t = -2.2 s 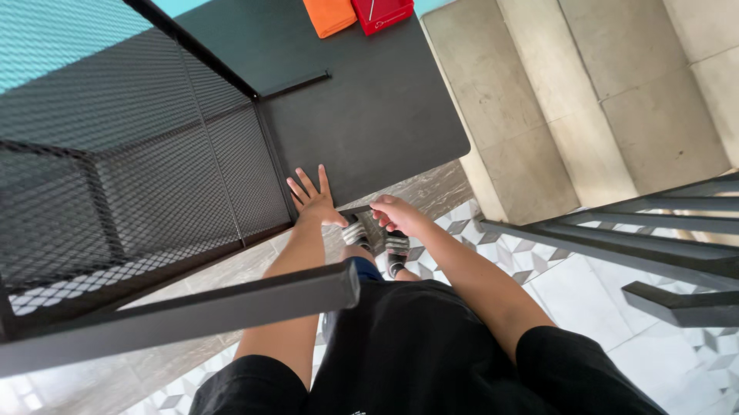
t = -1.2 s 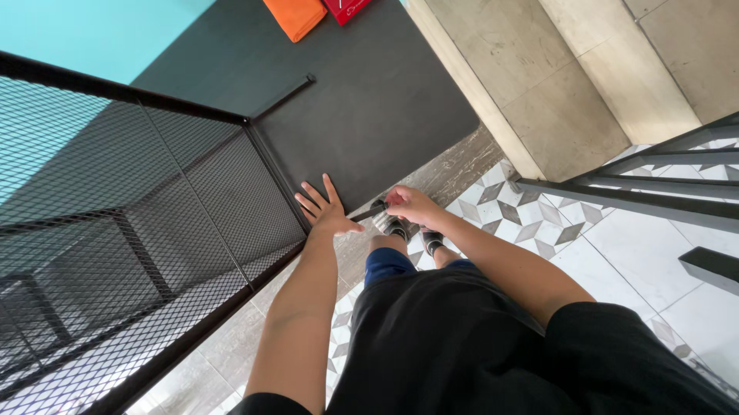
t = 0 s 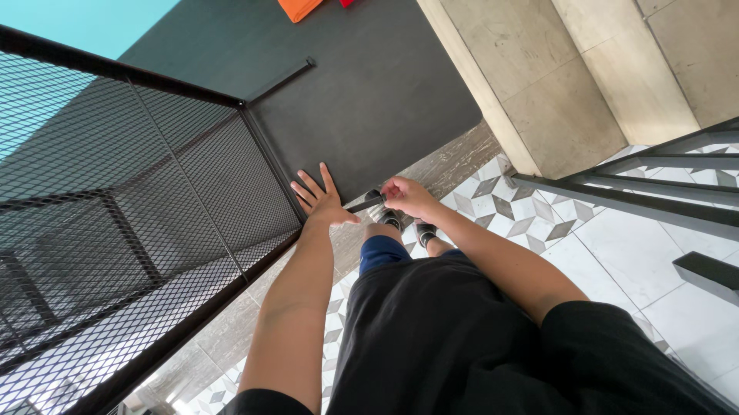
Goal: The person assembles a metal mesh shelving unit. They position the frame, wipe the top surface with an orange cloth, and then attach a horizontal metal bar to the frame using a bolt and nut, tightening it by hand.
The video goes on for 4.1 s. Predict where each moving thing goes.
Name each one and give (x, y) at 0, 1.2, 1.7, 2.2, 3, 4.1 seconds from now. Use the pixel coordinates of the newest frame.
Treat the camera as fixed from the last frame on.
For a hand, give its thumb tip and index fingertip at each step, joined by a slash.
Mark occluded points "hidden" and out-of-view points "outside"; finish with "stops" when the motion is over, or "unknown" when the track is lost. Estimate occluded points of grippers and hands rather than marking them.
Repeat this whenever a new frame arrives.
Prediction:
right hand: (386, 204)/(384, 194) (386, 204)/(385, 195) (387, 193)/(391, 207) (388, 201)/(387, 197) stops

